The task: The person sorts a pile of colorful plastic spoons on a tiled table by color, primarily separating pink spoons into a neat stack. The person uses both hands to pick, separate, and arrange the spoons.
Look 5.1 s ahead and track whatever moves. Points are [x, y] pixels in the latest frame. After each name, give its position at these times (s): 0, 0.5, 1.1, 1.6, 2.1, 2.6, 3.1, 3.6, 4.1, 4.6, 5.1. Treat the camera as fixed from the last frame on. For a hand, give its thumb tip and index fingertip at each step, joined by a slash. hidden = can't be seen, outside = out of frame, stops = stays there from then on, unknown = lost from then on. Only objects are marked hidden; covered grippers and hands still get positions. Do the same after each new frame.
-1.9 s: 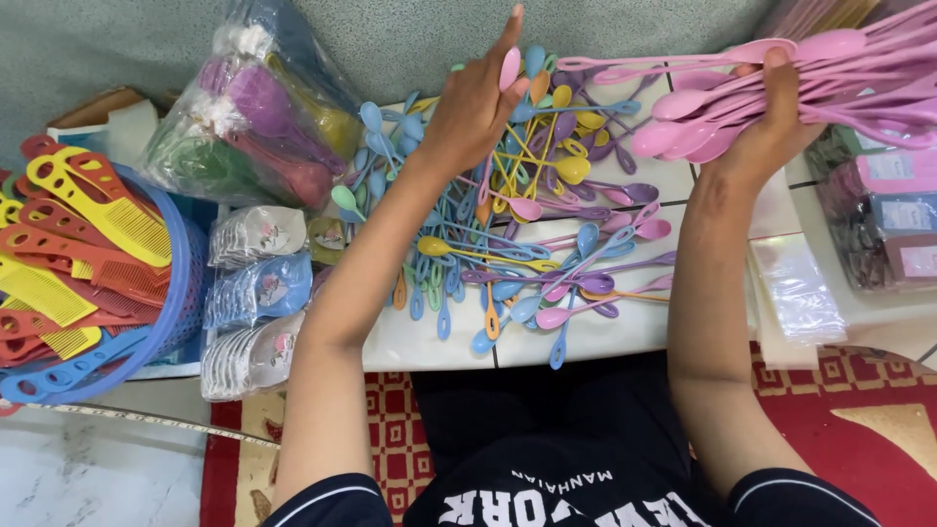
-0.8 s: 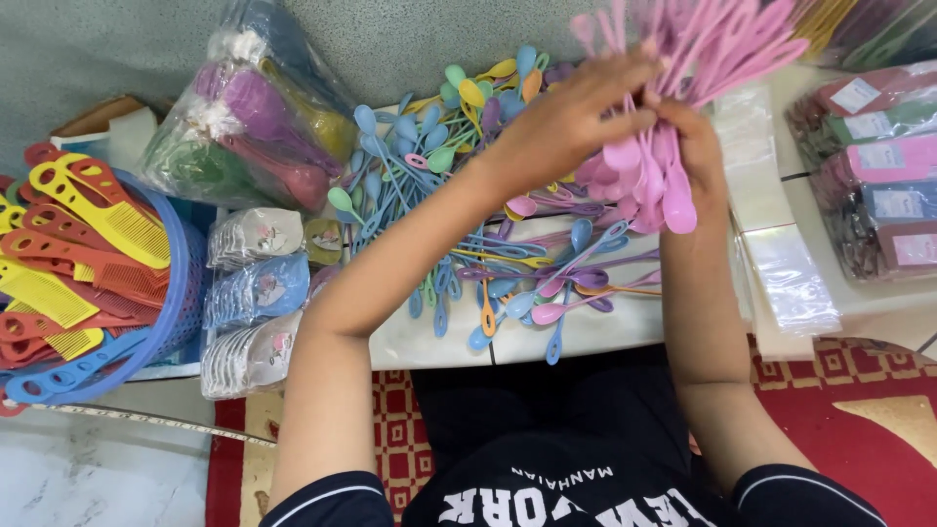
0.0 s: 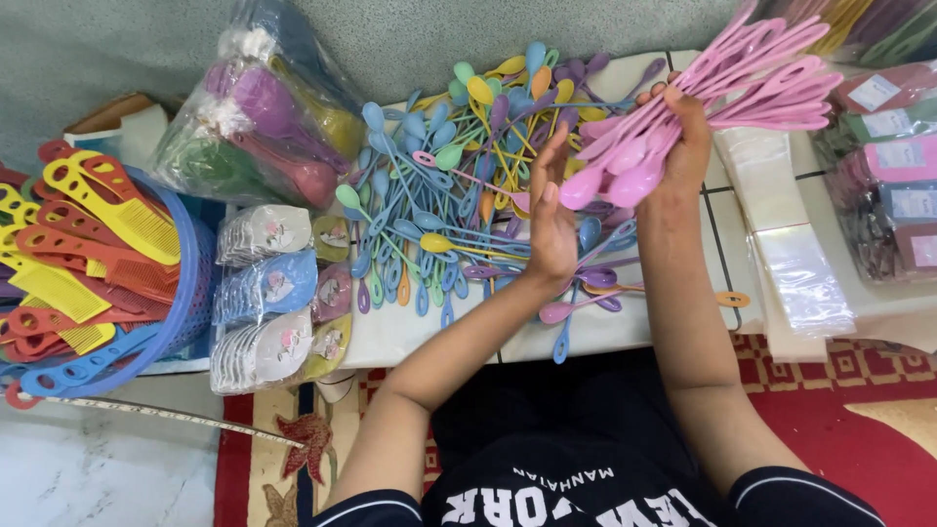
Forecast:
bunch of pink spoons: [691, 114] [700, 151] [790, 128] [853, 126] [827, 130] [728, 177] [686, 178] stops
pile of mixed-color spoons: [476, 190] [476, 190] [476, 190] [500, 192] [485, 177] [484, 173] [481, 171] [480, 167] [477, 166] stops
orange spoon: [681, 294] [681, 294] [681, 294] [688, 296] [611, 192] [603, 201] stops
left hand: [553, 187]/[560, 134] [538, 137]/[557, 108] [614, 145]/[613, 148] [691, 302]/[701, 273] [589, 191]/[589, 195] [609, 214]/[593, 207] [594, 212]/[588, 207] [580, 252]/[575, 232] [563, 202]/[556, 184] [572, 211]/[560, 185] [593, 199]/[571, 161]
right hand: [665, 95]/[666, 87] [660, 111]/[680, 94] [769, 79]/[773, 77] [819, 96]/[822, 93] [744, 125]/[756, 114] [685, 183]/[707, 133] [673, 169]/[733, 119] [613, 167]/[606, 155] [612, 166]/[601, 147] [611, 172]/[615, 164] [787, 102]/[781, 93]

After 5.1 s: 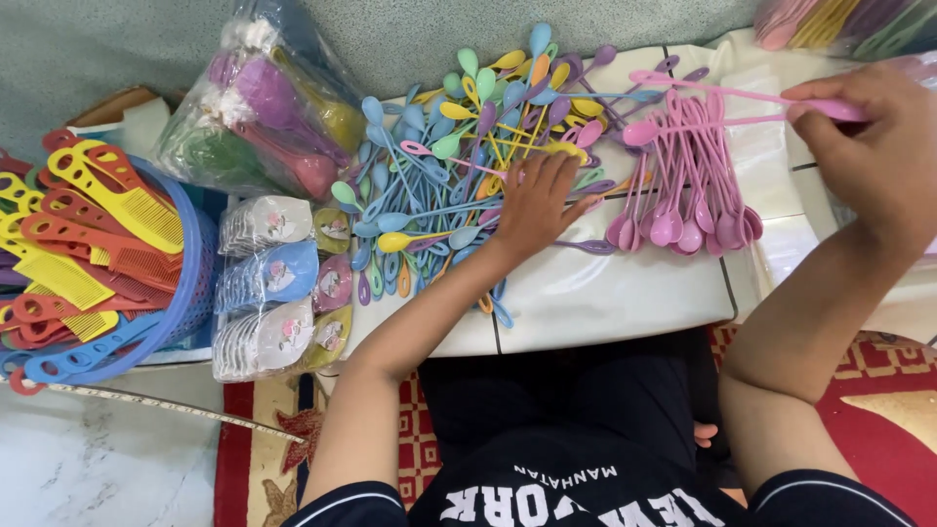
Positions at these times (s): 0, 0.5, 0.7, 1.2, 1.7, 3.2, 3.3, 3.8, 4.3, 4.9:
pink spoon: [747, 94] [772, 71] [813, 85] hidden hidden hidden hidden hidden hidden hidden
pink spoon: [720, 123] [719, 149] [720, 119] [690, 147] [690, 147] hidden hidden hidden hidden hidden
pink spoon: hidden hidden hidden hidden hidden [645, 91] [638, 90] [648, 79] [583, 102] [605, 117]
pink spoon: hidden hidden hidden hidden hidden [650, 120] [680, 100] [699, 117] [738, 92] [644, 120]
pink spoon: hidden hidden hidden hidden hidden [671, 95] [701, 81] [701, 102] [716, 103] [651, 114]
left hand: [598, 200]/[576, 161] [647, 188]/[647, 165] [661, 186]/[649, 191] [583, 133]/[583, 135] [576, 141]/[571, 128] [652, 92]/[641, 109] [641, 92]/[634, 106] [640, 168]/[675, 138] [586, 141]/[587, 142] [604, 163]/[606, 165]
right hand: [793, 101]/[787, 92] [822, 107]/[799, 108] [835, 135]/[807, 129] [669, 162]/[669, 151] [579, 176]/[588, 147] [658, 88]/[661, 95] [688, 73]/[683, 81] [711, 71]/[703, 73] [718, 81]/[697, 92] [614, 151]/[606, 155]

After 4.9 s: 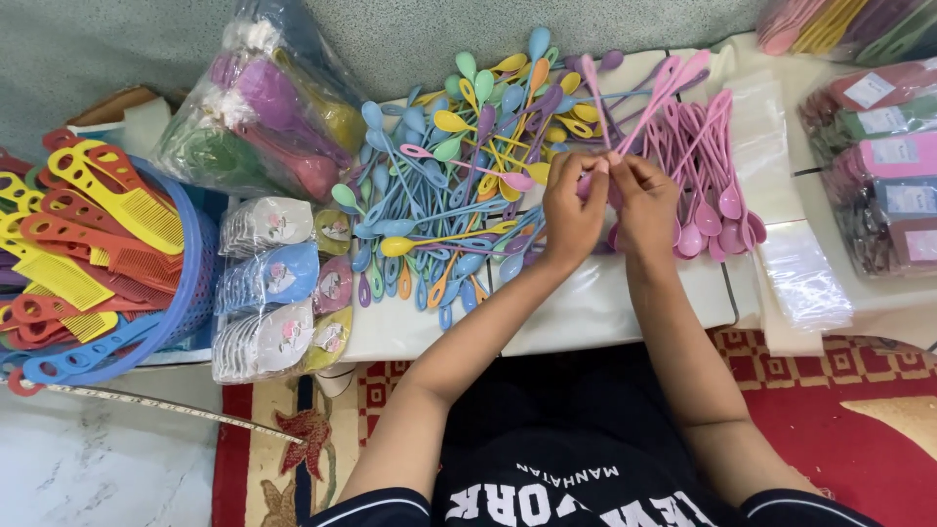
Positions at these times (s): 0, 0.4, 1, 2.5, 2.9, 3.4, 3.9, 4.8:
pink spoon: [602, 117] [745, 115] hidden hidden hidden hidden hidden hidden
pink spoon: [641, 120] [766, 111] [703, 149] hidden hidden hidden hidden hidden
pink spoon: [649, 114] [788, 102] [716, 148] hidden hidden hidden hidden hidden
pair of pink spoons: hidden hidden hidden hidden [578, 119] [616, 50] [615, 102] [591, 135]
pink spoon: hidden hidden hidden hidden hidden [598, 163] [611, 124] [589, 143]
left hand: [601, 164]/[602, 165] [581, 163]/[589, 153] [578, 167]/[586, 162] [588, 150]/[582, 149] [566, 125]/[566, 117] [618, 59]/[635, 29] [638, 54]/[662, 45] [513, 180]/[513, 187]
right hand: [611, 151]/[603, 155] [737, 149]/[752, 128] [700, 182]/[727, 162] [579, 230]/[572, 222] [591, 208]/[579, 201] [619, 148]/[646, 125] [611, 110]/[621, 77] [569, 154]/[553, 174]

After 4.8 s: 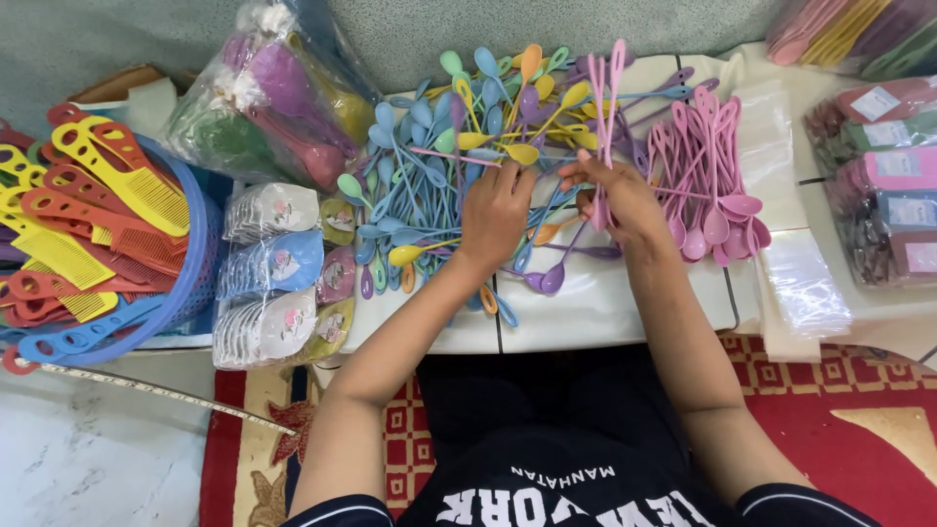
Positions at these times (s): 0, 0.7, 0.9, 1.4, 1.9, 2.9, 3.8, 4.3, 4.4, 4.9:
pair of pink spoons: [605, 132] [660, 141] [662, 139] [709, 128] hidden hidden hidden hidden hidden hidden
pink spoon: [602, 139] [652, 151] [655, 152] [724, 129] hidden hidden hidden hidden hidden hidden
left hand: [526, 173]/[525, 180] [604, 218]/[610, 215] [611, 227]/[615, 224] [599, 220]/[604, 217] [504, 204]/[511, 191] [415, 164]/[407, 146] [460, 197]/[464, 180] [553, 227]/[549, 216] [572, 255]/[566, 240] [537, 230]/[534, 234]
right hand: [582, 150]/[564, 170] [673, 198]/[687, 186] [683, 192]/[694, 185] [723, 175]/[738, 146] [672, 173]/[719, 137] [534, 175]/[560, 122] [546, 270]/[560, 235] [608, 179]/[605, 176] [643, 129]/[642, 132] [647, 120]/[648, 98]

